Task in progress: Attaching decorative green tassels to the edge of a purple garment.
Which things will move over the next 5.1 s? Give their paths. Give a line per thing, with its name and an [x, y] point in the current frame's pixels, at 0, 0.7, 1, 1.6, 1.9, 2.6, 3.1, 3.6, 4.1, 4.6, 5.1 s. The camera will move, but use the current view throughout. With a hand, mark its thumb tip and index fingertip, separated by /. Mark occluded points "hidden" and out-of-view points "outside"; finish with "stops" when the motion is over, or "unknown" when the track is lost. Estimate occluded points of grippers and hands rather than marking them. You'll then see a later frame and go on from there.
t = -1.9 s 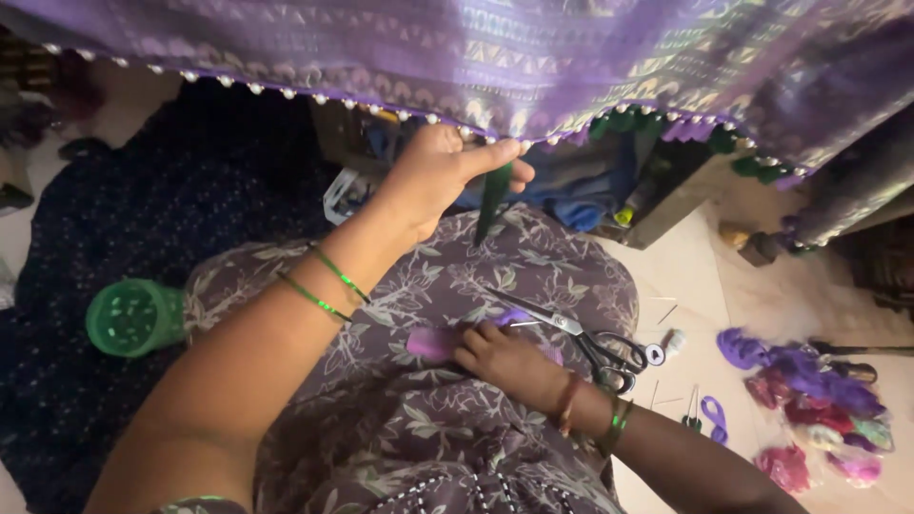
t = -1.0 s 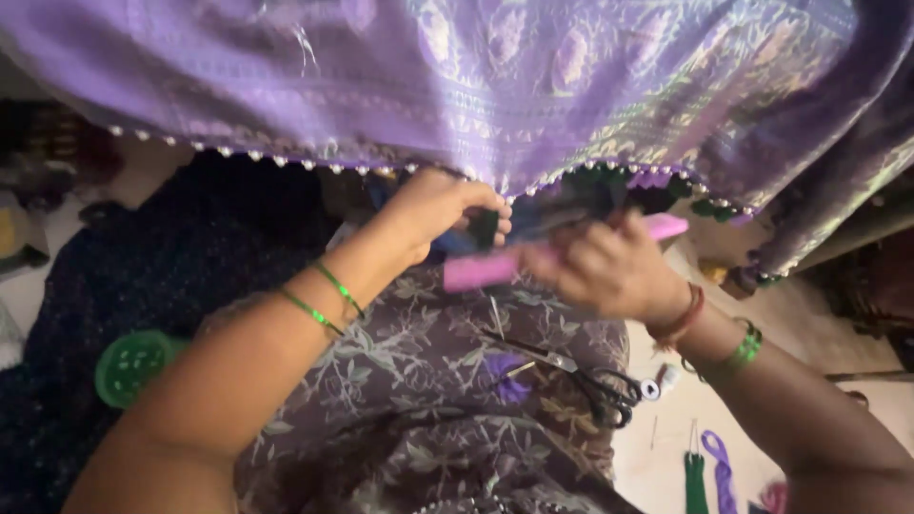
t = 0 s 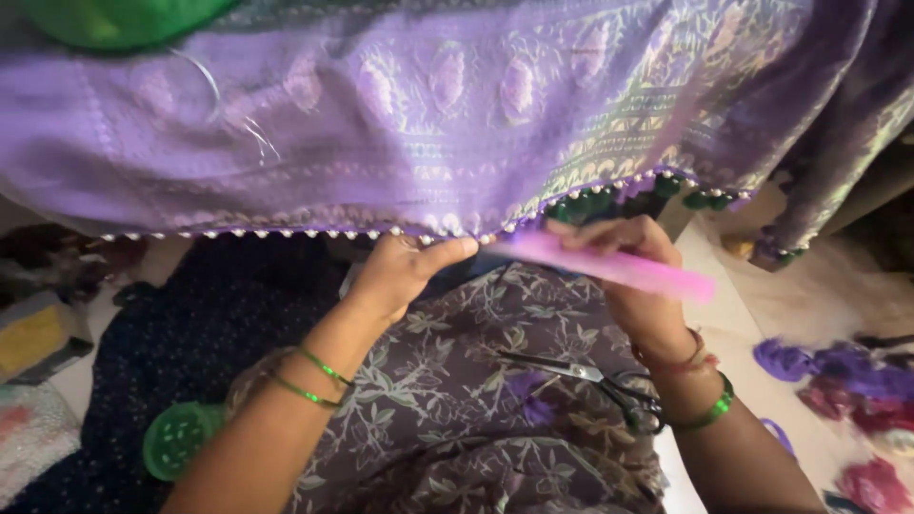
pink comb: [603, 264] [613, 254] [588, 262] [377, 440] stops
green tassel thread bundle: [480, 283] [486, 280] [475, 290] [467, 266] [485, 293] [493, 301] [497, 305] [470, 282] [463, 287] [474, 296] [464, 303]
left hand: [469, 248]/[476, 231] [473, 244]/[485, 236] [469, 247]/[483, 244] [469, 270]/[469, 275] [462, 284]/[447, 250] [473, 248]/[487, 252] [465, 274]/[471, 264] [467, 274]/[486, 279] [452, 271]/[449, 258] [475, 276]/[471, 268] [472, 261]/[483, 268]
right hand: [583, 249]/[604, 248] [621, 264]/[623, 252] [588, 269]/[607, 263] [476, 244]/[469, 253] [492, 261]/[479, 281] [506, 313]/[493, 338] [507, 337]/[495, 356] [474, 318]/[482, 305] [473, 265]/[465, 282] [486, 251]/[475, 259] [471, 270]/[455, 274]

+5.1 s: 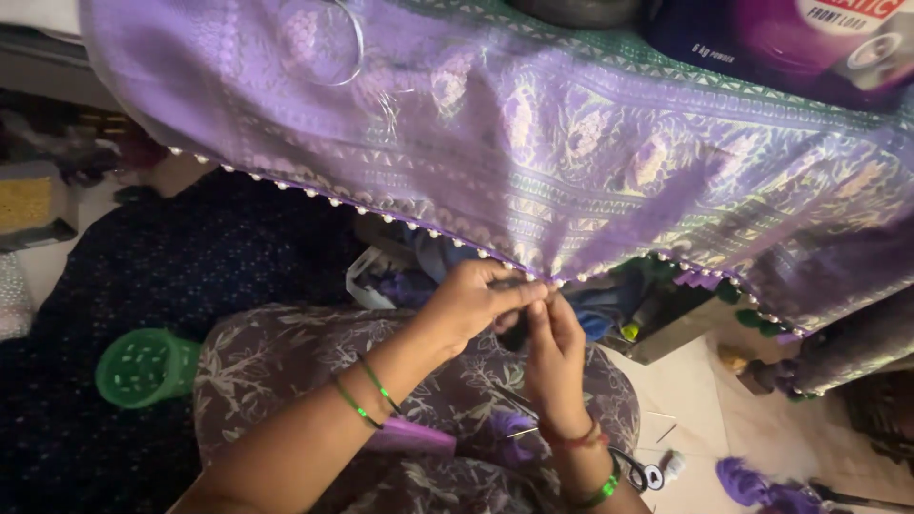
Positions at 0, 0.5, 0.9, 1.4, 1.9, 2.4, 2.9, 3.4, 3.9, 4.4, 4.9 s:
green tassel thread bundle: [516, 328] [534, 299] [527, 323] [545, 302] [532, 292] [520, 303] [543, 328] [537, 299] [526, 307] [512, 314] [514, 317]
thin silver thread: [387, 110] [387, 110] [434, 118] [491, 223] [565, 323] [567, 313] [543, 315] [542, 315] [552, 311] [531, 283] [513, 253]
left hand: [538, 291]/[543, 299] [559, 292]/[558, 297] [547, 286]/[537, 302] [542, 279]/[553, 284] [527, 271]/[538, 275] [518, 265]/[528, 267] [541, 280]/[552, 287] [533, 273]/[544, 280] [546, 291]/[537, 300] [539, 296]/[525, 291] [523, 269]/[527, 265]
right hand: [534, 299]/[515, 297] [530, 183]/[538, 164] [439, 123]/[441, 116] [551, 345]/[552, 335] [673, 373]/[658, 369] [776, 437]/[776, 401] [558, 356]/[558, 317] [559, 370]/[561, 319] [578, 354]/[576, 318] [575, 295]/[553, 282] [526, 245]/[505, 234]

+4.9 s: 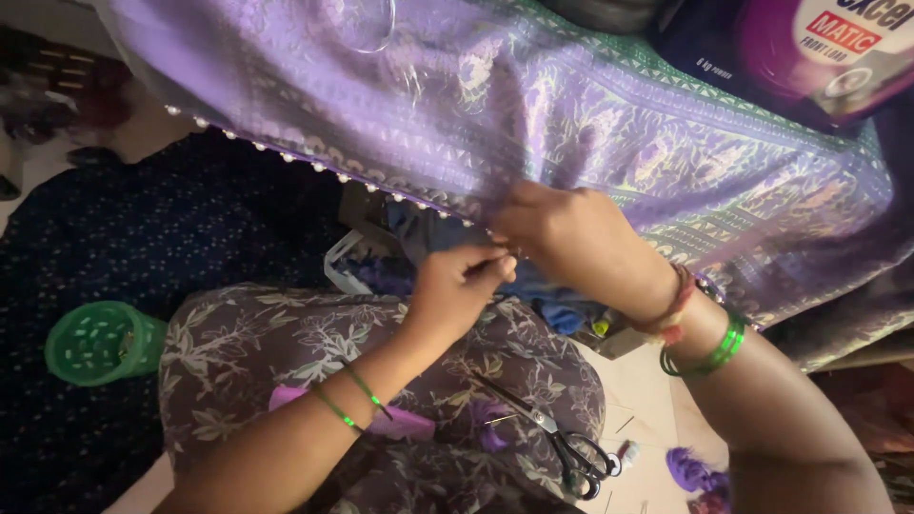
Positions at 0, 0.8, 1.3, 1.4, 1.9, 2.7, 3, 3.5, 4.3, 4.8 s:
green tassel thread bundle: [502, 306] [505, 310] [501, 315] [501, 314] [502, 311] [532, 292] [534, 277] stops
thin silver thread: [500, 248] [528, 275] [524, 276] [527, 277] [536, 278] [529, 274] [513, 267] [500, 272] [519, 273] [535, 275]
left hand: [509, 264]/[512, 260] [513, 281]/[517, 274] [515, 288]/[519, 275] [512, 284]/[508, 280] [517, 281]/[520, 278] [517, 278]/[506, 277] [500, 261]/[489, 259] [493, 237]/[494, 246] [514, 281]/[509, 279] [517, 298]/[514, 295]
right hand: [517, 239]/[499, 227] [554, 289]/[554, 271] [558, 299]/[533, 281] [529, 270]/[500, 254] [544, 258]/[546, 247] [528, 276]/[526, 277] [527, 276]/[528, 279] [524, 272]/[529, 273] [530, 269]/[538, 265] [552, 288]/[555, 276]

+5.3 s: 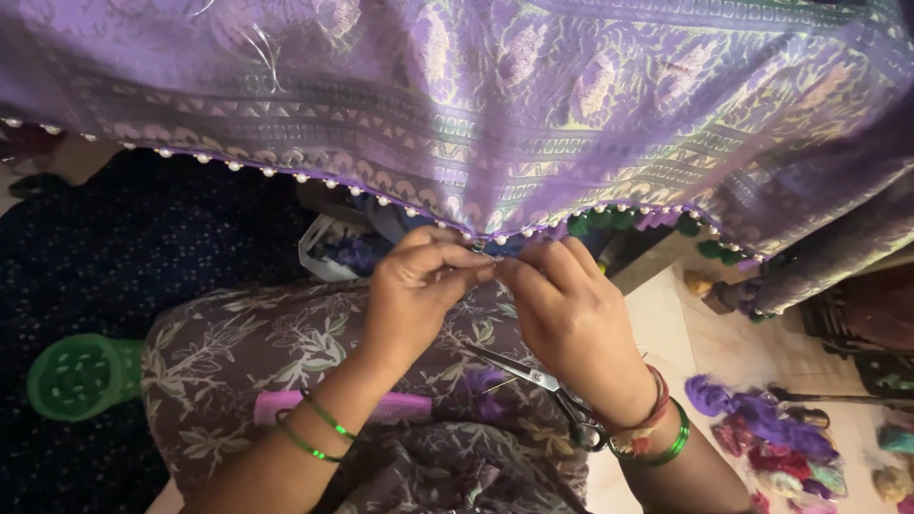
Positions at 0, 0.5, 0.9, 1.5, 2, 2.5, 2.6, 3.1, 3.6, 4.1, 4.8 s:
green tassel thread bundle: [472, 257] [472, 257] [472, 257] [472, 257] [505, 270] [496, 282] stops
thin silver thread: [491, 258] [473, 253] [476, 250] [481, 245] [488, 249] [481, 260] [477, 253] [488, 253] [483, 247] [460, 247] [495, 256]
left hand: [483, 275]/[486, 262] [472, 268]/[466, 263] [450, 260]/[449, 251] [469, 280]/[470, 275] [488, 288]/[476, 270] [461, 271]/[461, 260] [466, 260]/[456, 252] [470, 254]/[468, 256] [478, 260]/[476, 257] [464, 255]/[449, 254] [485, 265]/[479, 255]
right hand: [520, 284]/[500, 265] [494, 255]/[480, 231] [479, 260]/[462, 234] [509, 234]/[503, 230] [498, 268]/[502, 261] [503, 267]/[503, 255] [505, 264]/[497, 251] [521, 270]/[507, 253] [500, 253]/[500, 237] [484, 263]/[469, 238] [508, 268]/[506, 251]

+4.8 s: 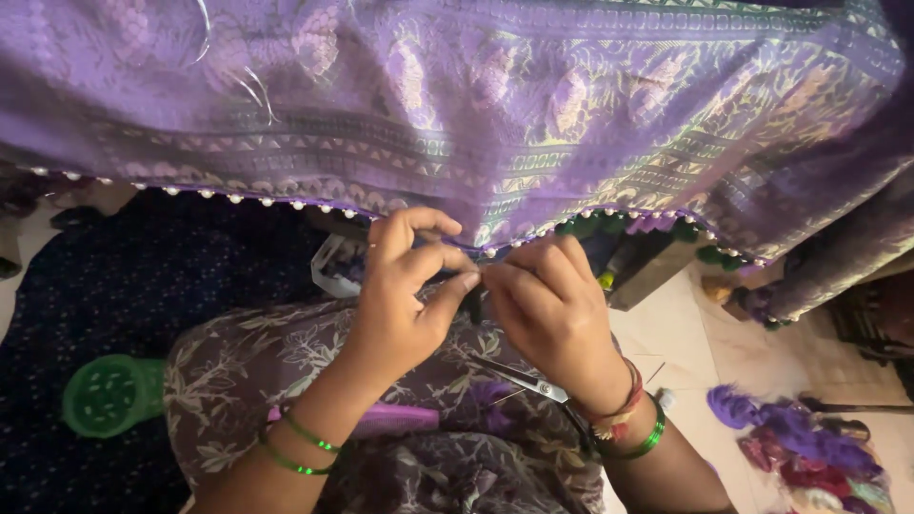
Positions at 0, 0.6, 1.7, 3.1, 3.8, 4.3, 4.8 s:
thin silver thread: [481, 270] [475, 279] [479, 290] [484, 286] [459, 277] [467, 276] [463, 260]
left hand: [473, 279]/[466, 270] [471, 287]/[466, 278] [471, 293]/[467, 285] [476, 289]/[469, 282] [429, 264]/[428, 268] [463, 293]/[459, 290] [452, 279]/[446, 277]
right hand: [496, 281]/[490, 265] [484, 298]/[487, 272] [491, 318]/[502, 279] [490, 293]/[494, 272] [491, 274]/[498, 279] [474, 305]/[471, 301] [581, 430]/[574, 410]

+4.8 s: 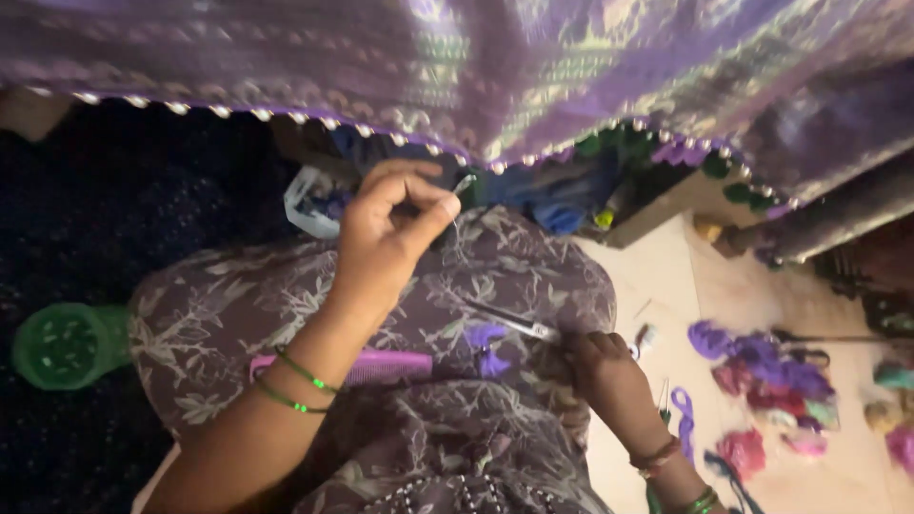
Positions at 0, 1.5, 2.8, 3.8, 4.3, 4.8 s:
black-handled scissors: [551, 336] [590, 269] [555, 192] [503, 366] stops
green tassel thread bundle: [468, 200] [444, 174] [455, 176] [404, 211] [344, 228] [403, 217]
left hand: [452, 206]/[445, 204] [461, 144]/[465, 122] [469, 170]/[480, 173] [382, 166]/[403, 168] [316, 188]/[337, 185] [380, 240]/[367, 233]
right hand: [574, 363]/[568, 345] [605, 337]/[626, 318] [575, 259]/[616, 216] [456, 266]/[433, 246] [388, 225]/[375, 229] [430, 209]/[426, 205]

